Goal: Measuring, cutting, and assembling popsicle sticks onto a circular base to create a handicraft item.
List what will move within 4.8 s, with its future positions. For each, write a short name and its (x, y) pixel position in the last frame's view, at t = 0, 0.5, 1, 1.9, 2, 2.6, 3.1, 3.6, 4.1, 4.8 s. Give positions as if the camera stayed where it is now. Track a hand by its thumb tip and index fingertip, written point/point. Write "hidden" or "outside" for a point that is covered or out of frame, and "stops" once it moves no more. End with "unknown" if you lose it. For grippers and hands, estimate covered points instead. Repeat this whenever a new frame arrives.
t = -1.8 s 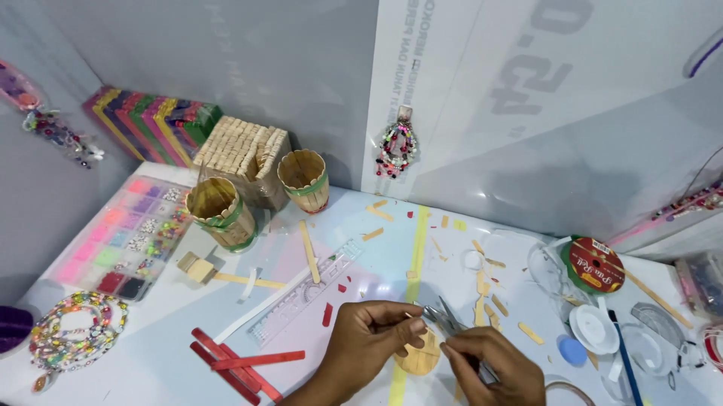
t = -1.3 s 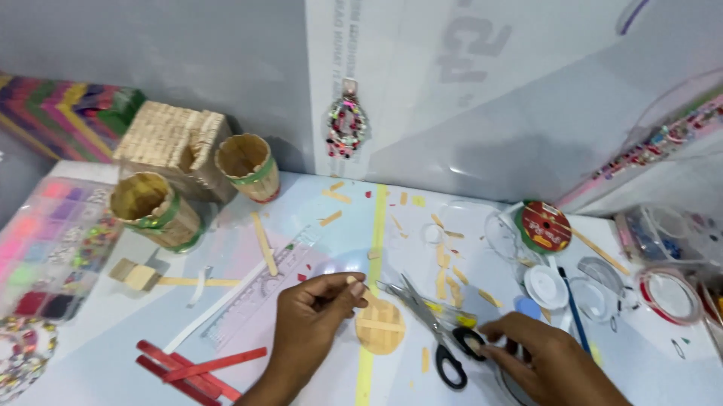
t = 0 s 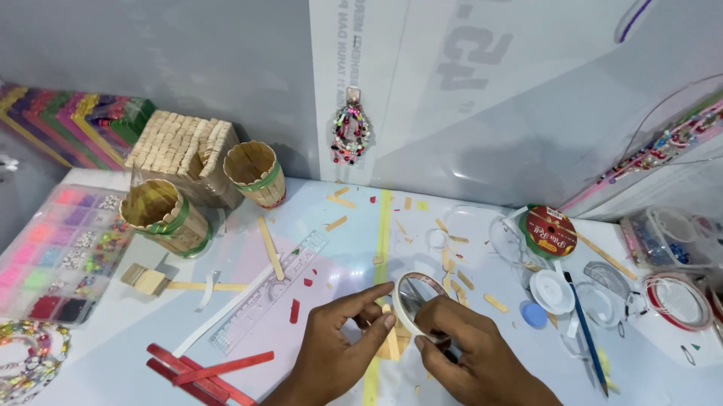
black-handled scissors: (433, 321) (433, 321) (433, 321) (444, 333) (444, 335) (425, 299) (406, 286) (409, 286) (412, 287) (429, 292)
white tape roll: (421, 303) (423, 307) (423, 312) (497, 303) stops
short wooden popsicle stick piece: (390, 329) (388, 331) (399, 338) (370, 270) (365, 265) (378, 278) (379, 290) (381, 290) (381, 289) (385, 284)
left hand: (392, 318)/(391, 284) (381, 307)/(385, 300) (391, 315)/(395, 301) (358, 286)/(359, 261) (354, 283)/(359, 261) (366, 296)/(374, 280) (371, 301)/(379, 282) stops
right hand: (418, 339)/(423, 342) (413, 337)/(423, 340) (416, 319)/(415, 300) (457, 381)/(459, 330) (457, 374)/(460, 327) (438, 345)/(432, 303) (415, 337)/(423, 288) (418, 336)/(424, 288) (421, 334)/(427, 286) (423, 335)/(433, 287)

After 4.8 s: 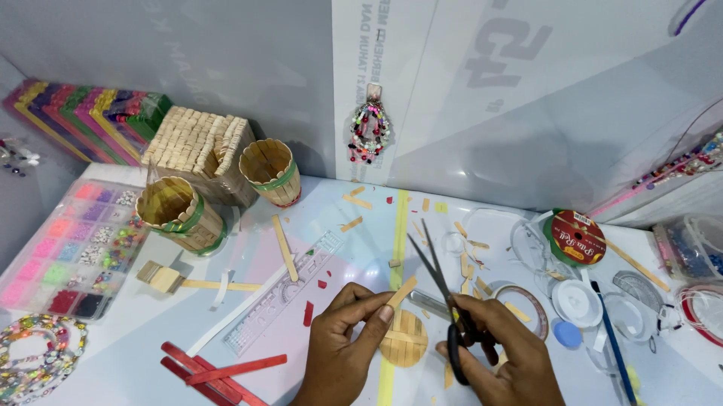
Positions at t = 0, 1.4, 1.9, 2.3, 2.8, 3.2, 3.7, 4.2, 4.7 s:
black-handled scissors: (452, 309) (488, 405) stops
white tape roll: (519, 315) (519, 315) (515, 295) (483, 310) (448, 329) (445, 356) stops
short wooden popsicle stick piece: (401, 293) (403, 286) (408, 308) (408, 295) (412, 317) (413, 314) (415, 320) stops
left hand: (388, 311)/(398, 289) (387, 306)/(390, 294) (389, 309)/(392, 309) (381, 301)/(389, 291) (405, 321)/(407, 317) (408, 327)/(411, 309) (403, 325)/(411, 315) stops
right hand: (440, 347)/(451, 298) (501, 352)/(509, 327) (509, 308)/(513, 287) (474, 314)/(463, 300) (428, 327)/(422, 322) (426, 330)/(418, 330) (426, 331)/(422, 335) (425, 327)/(424, 337) (423, 326)/(421, 334)

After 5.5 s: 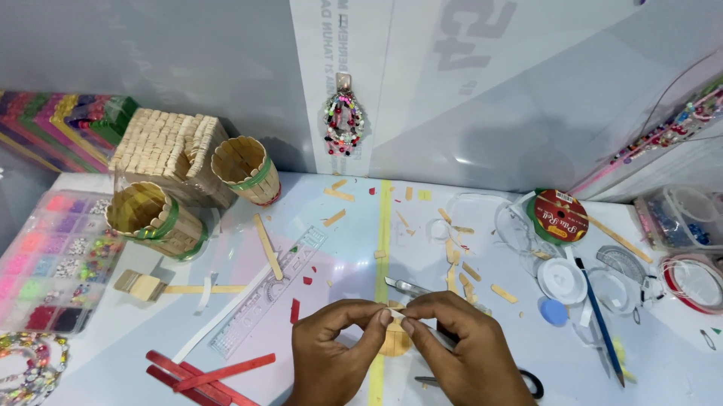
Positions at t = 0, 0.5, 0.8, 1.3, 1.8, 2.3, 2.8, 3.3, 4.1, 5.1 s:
white tape roll: (434, 327) (431, 328) (436, 325) (449, 318) (454, 313) (454, 312) (453, 312) (450, 312) (437, 331) (428, 278)
short wooden popsicle stick piece: (395, 309) (400, 301) (401, 301) (400, 302) (402, 304) (403, 304) (401, 306) (398, 309) (399, 326) (398, 329)
left hand: (386, 313)/(388, 311) (381, 310)/(382, 306) (381, 311)/(378, 307) (379, 311)/(376, 305) (379, 313)/(376, 305) (380, 315)/(375, 307) (379, 315)/(376, 309) (379, 315)/(376, 307) (407, 327)/(407, 328) (390, 322)/(416, 317)
right hand: (406, 325)/(401, 321) (411, 323)/(397, 300) (416, 319)/(414, 303) (426, 312)/(424, 306) (426, 307)/(425, 299) (426, 309)/(418, 291) (424, 309)/(419, 295) (422, 311)/(416, 296) (417, 324)/(410, 322) (434, 319)/(428, 315)

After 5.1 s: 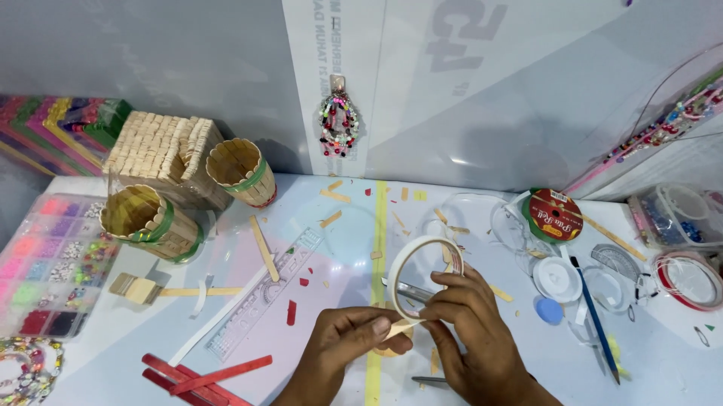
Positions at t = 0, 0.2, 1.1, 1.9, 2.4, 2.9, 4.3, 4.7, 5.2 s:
black-handled scissors: (441, 382) (441, 382) (441, 382) (479, 388) (481, 381) hidden (434, 340) (435, 339) (447, 313)
white tape roll: (425, 279) (423, 284) (408, 288) (399, 279) (403, 279) (403, 279) (410, 289) (411, 288) (422, 277)
short wooden popsicle stick piece: (395, 329) (385, 345) (402, 332) (397, 332) (390, 317) (394, 315) (391, 324) (392, 324) (397, 320)
left hand: (387, 323)/(412, 318) (395, 330)/(405, 332) (407, 329)/(410, 325) (402, 324)/(405, 317) (391, 319)/(397, 314) (395, 318)/(399, 316) (400, 326)/(402, 326) (402, 329)/(404, 327) (396, 320)/(400, 323)
right hand: (431, 320)/(424, 315) (420, 324)/(418, 319) (411, 325)/(411, 314) outside/(482, 382) (505, 405)/(488, 387) unknown

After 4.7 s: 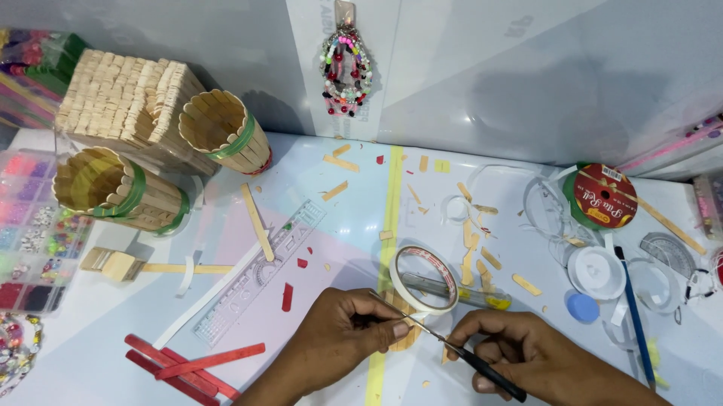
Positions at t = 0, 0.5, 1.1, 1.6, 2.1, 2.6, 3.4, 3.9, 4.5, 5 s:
black-handled scissors: (447, 345) (467, 324) (535, 296) (531, 311) stops
white tape roll: (424, 280) (436, 270) stops
short wooden popsicle stick piece: (398, 321) (405, 318) (374, 272) (374, 279) (374, 287) (375, 301) (380, 314) (396, 302) (396, 303) (402, 288)
left hand: (409, 328)/(412, 324) (403, 319)/(407, 321) (377, 287)/(381, 271) (387, 291)/(379, 283) (376, 284)/(372, 278) (373, 288)/(370, 298) (375, 291)/(369, 306) (373, 288)/(368, 296) (399, 323)/(400, 305) (395, 306)/(398, 312)
right hand: (467, 382)/(448, 350) (491, 342)/(457, 337) (535, 330)/(539, 293) (398, 322)/(408, 300) (382, 300)/(383, 304) (374, 312)/(384, 327) (389, 334)/(410, 356) (420, 295)/(412, 326) (404, 288)/(410, 292) (399, 281)/(409, 300)

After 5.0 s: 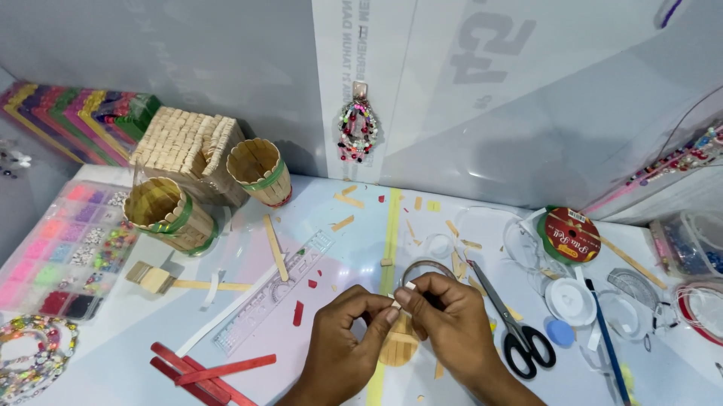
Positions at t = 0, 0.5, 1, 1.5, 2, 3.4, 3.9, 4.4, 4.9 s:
black-handled scissors: (508, 320) (508, 320) (508, 320) (508, 320) (500, 315) (412, 341) (416, 343) (422, 347) (426, 350)
short wooden popsicle stick piece: (401, 298) (400, 310) (399, 306) (388, 302) (374, 293) (391, 309) (391, 312) stops
left hand: (395, 311)/(397, 316) (391, 324)/(402, 307) (395, 316)/(401, 332) (382, 306)/(387, 300) (373, 296)/(378, 301) (390, 316)/(393, 316) stops
right hand: (399, 293)/(407, 309) (410, 283)/(412, 298) (399, 305)/(395, 297) (386, 314)/(395, 328) (495, 327)/(494, 297) (419, 385)/(416, 343) (420, 386)/(417, 342) (428, 390)/(422, 345) (436, 395)/(428, 353)

